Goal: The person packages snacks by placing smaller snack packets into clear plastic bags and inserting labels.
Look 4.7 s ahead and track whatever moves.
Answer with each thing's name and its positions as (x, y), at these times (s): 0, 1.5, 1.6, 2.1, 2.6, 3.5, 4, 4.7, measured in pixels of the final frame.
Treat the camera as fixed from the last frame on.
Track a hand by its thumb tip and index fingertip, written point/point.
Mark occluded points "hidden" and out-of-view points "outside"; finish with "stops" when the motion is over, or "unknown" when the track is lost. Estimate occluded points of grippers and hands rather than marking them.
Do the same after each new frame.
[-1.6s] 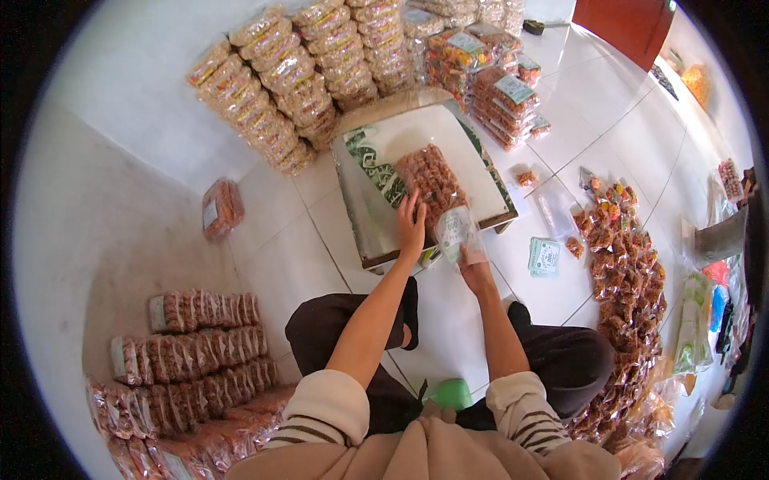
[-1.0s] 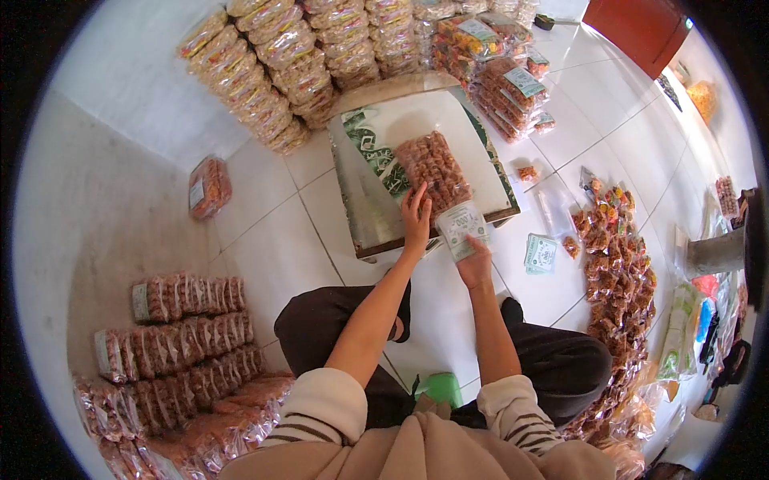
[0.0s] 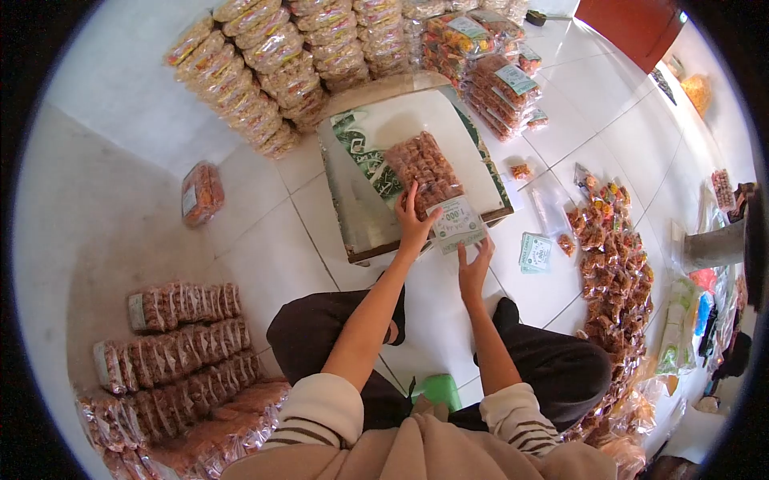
pale green printed paper label: (455, 222) (441, 200) (444, 195) (443, 187) (436, 176) (434, 181) (434, 187) hidden
left hand: (443, 211)/(415, 181) (422, 169)/(424, 155) (421, 170)/(424, 157) (427, 175)/(424, 158) (430, 177)/(422, 157) (446, 252)/(429, 218) (453, 224)/(431, 212) (395, 123)/(395, 124)
right hand: (460, 246)/(477, 232) (453, 214)/(430, 200) (447, 210)/(430, 189) (436, 223)/(435, 186) (433, 213)/(430, 181) (497, 259)/(515, 245) (480, 202)/(483, 208) (458, 186)/(487, 137)

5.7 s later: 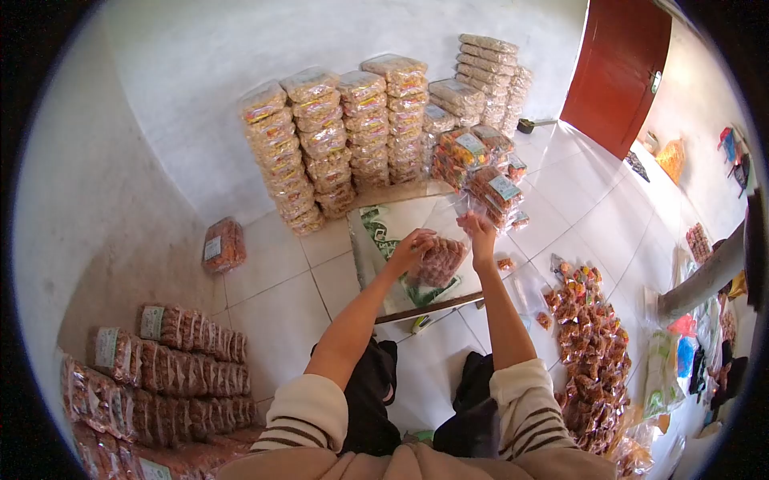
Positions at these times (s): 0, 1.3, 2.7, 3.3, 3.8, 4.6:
left hand: (432, 242)/(434, 234) (439, 257)/(437, 236) (431, 258)/(427, 228) (428, 257)/(427, 228) (436, 257)/(433, 232) (439, 247)/(433, 233)
right hand: (472, 211)/(462, 215) (464, 213)/(467, 212) (461, 269)/(470, 248) (451, 258)/(472, 238) (457, 256)/(470, 241) (456, 249)/(464, 241)

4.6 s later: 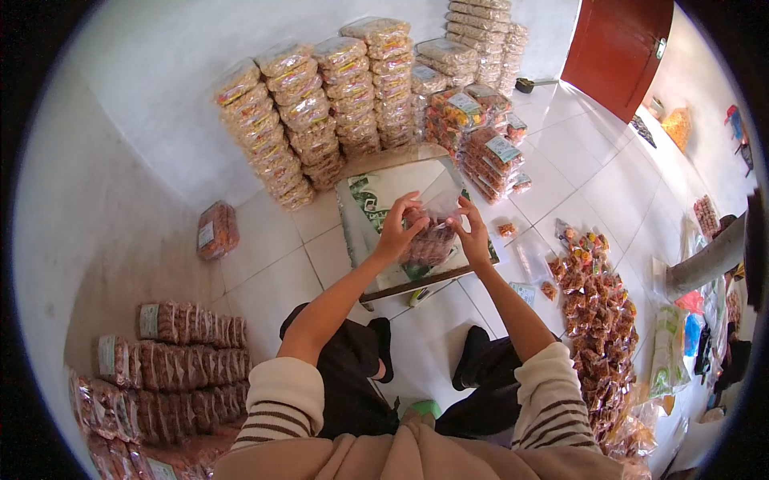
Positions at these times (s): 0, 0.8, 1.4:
left hand: (427, 219)/(420, 204) (443, 196)/(441, 194) (441, 192)/(437, 193)
right hand: (447, 220)/(455, 211) (453, 200)/(449, 201) (452, 222)/(456, 216)

